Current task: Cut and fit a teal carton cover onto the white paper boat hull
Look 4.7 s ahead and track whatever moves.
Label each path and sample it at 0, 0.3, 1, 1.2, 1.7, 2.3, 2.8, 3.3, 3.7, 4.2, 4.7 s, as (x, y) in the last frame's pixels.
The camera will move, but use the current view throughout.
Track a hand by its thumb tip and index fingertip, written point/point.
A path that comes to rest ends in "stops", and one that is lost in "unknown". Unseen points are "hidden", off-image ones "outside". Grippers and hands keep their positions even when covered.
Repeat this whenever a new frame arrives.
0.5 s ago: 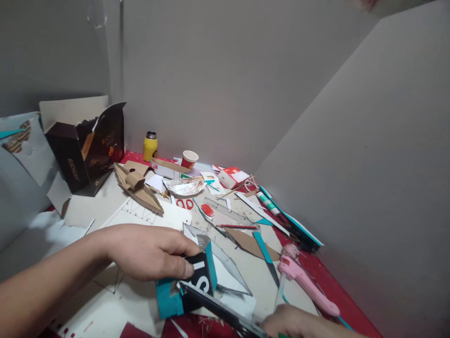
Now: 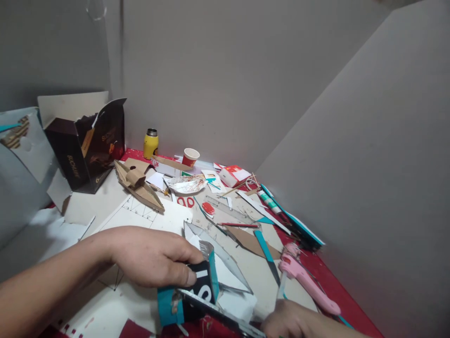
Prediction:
teal and black carton cover: (190, 289) (199, 237) (226, 240) (228, 241) (234, 262) (226, 249) (217, 253) (218, 260) (217, 262) (215, 265) (217, 269)
white paper boat hull: (221, 261) (221, 261) (221, 261) (221, 261) (221, 261) (220, 271) (220, 278) (218, 286) (219, 287) (200, 256) (198, 259)
left hand: (196, 284)/(198, 306) (202, 238)/(202, 243) (215, 251)/(221, 249) (221, 252)/(225, 246) (235, 273)/(228, 274) (221, 247)/(225, 249) (215, 249)/(216, 254) (209, 260)/(208, 264) (207, 266)/(205, 264) (184, 207)/(182, 207) (143, 176)/(139, 168)

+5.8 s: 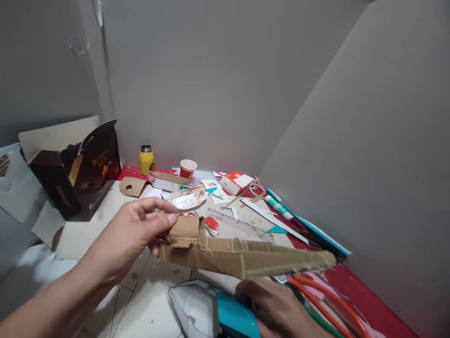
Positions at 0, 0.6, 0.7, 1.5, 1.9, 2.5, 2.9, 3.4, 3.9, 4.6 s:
teal and black carton cover: (236, 317) (235, 319) (235, 319) (236, 324) (236, 325) outside outside outside outside (235, 332)
white paper boat hull: (200, 310) (201, 311) (201, 311) (203, 311) (202, 312) outside (199, 331) (193, 325) (198, 327) (201, 312)
brown cardboard boat: (221, 252) (179, 208) (159, 196) (145, 198) (155, 197) (217, 250) (220, 256) (220, 259) (183, 213) (148, 188)
left hand: (182, 217)/(179, 216) (160, 196)/(158, 192) (145, 188)/(144, 185) (142, 206)/(136, 179) (150, 196)/(145, 183) (199, 243)/(200, 217) (205, 255)/(206, 227) (204, 252)/(203, 227) (177, 214)/(171, 197) (141, 177)/(140, 176)

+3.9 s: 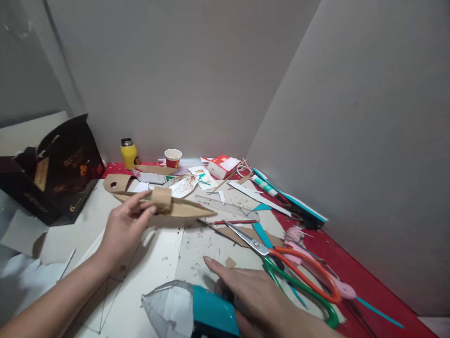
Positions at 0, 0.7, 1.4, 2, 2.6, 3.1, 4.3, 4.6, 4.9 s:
teal and black carton cover: (214, 315) (214, 308) (215, 272) (213, 280) (213, 285) (212, 279) (211, 286) (211, 287) (209, 297)
white paper boat hull: (179, 310) (183, 296) (193, 264) (191, 265) (188, 268) (191, 266) (188, 268) (189, 266) (192, 266)
brown cardboard boat: (165, 206) (132, 185) (123, 184) stops
left hand: (156, 208)/(152, 192) (121, 174)/(122, 174) (179, 261)/(184, 238) (201, 304)/(198, 305) (191, 303)/(195, 317) (196, 298)/(201, 308) (195, 308)/(207, 312) (195, 310)/(209, 319) (193, 308)/(204, 322)
right hand: (230, 300)/(206, 263) (232, 290)/(206, 264) (222, 271)/(212, 260) (224, 269)/(212, 260) (220, 270)/(215, 272) (237, 272)/(225, 258) (242, 279)/(236, 278) (236, 289)/(234, 277) (230, 294)/(236, 305)

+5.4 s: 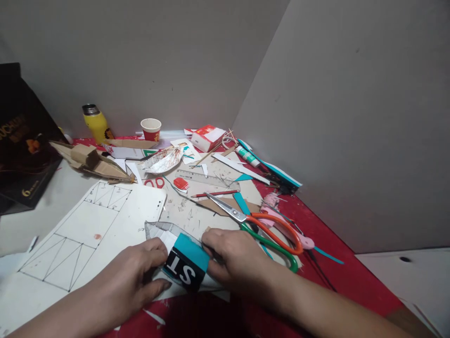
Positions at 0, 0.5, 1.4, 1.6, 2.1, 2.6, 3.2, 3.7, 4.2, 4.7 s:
teal and black carton cover: (186, 262) (189, 254) (184, 245) (179, 237) (174, 237) (176, 234) (177, 236) (177, 235) (157, 213) (135, 208)
scissors with orange and green handles: (246, 219) (246, 219) (246, 219) (246, 219) (246, 219) (246, 219) (246, 219) (246, 219) (245, 221) (264, 221)
white paper boat hull: (167, 239) (166, 241) (158, 241) (153, 240) (151, 241) (150, 237) (151, 239) (171, 263) (173, 246) (173, 246)
left hand: (164, 279)/(171, 285) (170, 269)/(179, 276) (168, 266)/(171, 271) (165, 261)/(163, 267) (165, 259)/(166, 262) unknown
right hand: (209, 259)/(212, 262) (199, 244)/(202, 251) (202, 238)/(195, 242) (196, 230)/(188, 233) (205, 234)/(195, 224) (187, 253)/(192, 260) (186, 253)/(191, 260) (215, 249)/(207, 239) (272, 243)/(263, 235) (277, 240)/(269, 226)

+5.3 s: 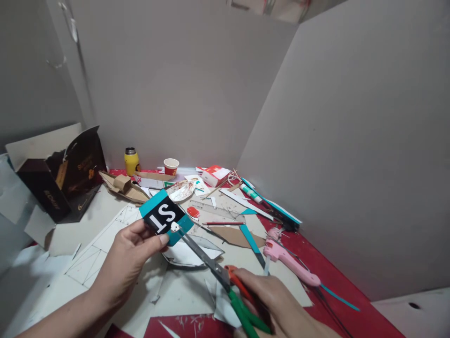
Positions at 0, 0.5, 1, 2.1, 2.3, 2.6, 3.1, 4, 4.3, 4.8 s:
teal and black carton cover: (166, 217) (161, 218) (161, 221) (165, 224) (165, 224) (164, 226) stops
left hand: (170, 232)/(170, 223) (171, 232)/(166, 221) (173, 236)/(168, 225) (174, 245)/(172, 233) (175, 247)/(172, 235) (174, 249)/(170, 235) (175, 243)/(170, 229) (175, 237)/(176, 231) (174, 237)/(174, 234) (172, 236)/(171, 234)
right hand: (239, 324)/(228, 287) (227, 306)/(228, 302) (234, 306)/(238, 302) (246, 308)/(246, 305) (243, 311)/(241, 299) (241, 312)/(241, 302) (232, 312)/(243, 315) (244, 307)/(249, 307) (237, 308)/(247, 310) (232, 311)/(243, 316)

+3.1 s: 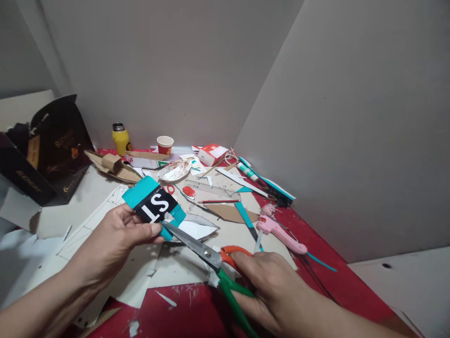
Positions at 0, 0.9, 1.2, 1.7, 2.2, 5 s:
teal and black carton cover: (154, 207) (154, 206) (152, 206) (151, 207) (147, 212) (160, 226)
scissors with orange and green handles: (214, 259) (220, 254) (218, 255) (217, 258) (218, 255) (246, 294)
left hand: (167, 223)/(162, 209) (167, 217)/(168, 211) (166, 217)/(166, 214) (164, 216)/(162, 214) (168, 217)/(163, 211) (169, 232)/(171, 233)
right hand: (226, 282)/(236, 283) (237, 277)/(241, 277) (230, 278)/(239, 279) (226, 282)/(235, 284) (232, 278)/(232, 274) outside/(256, 322)

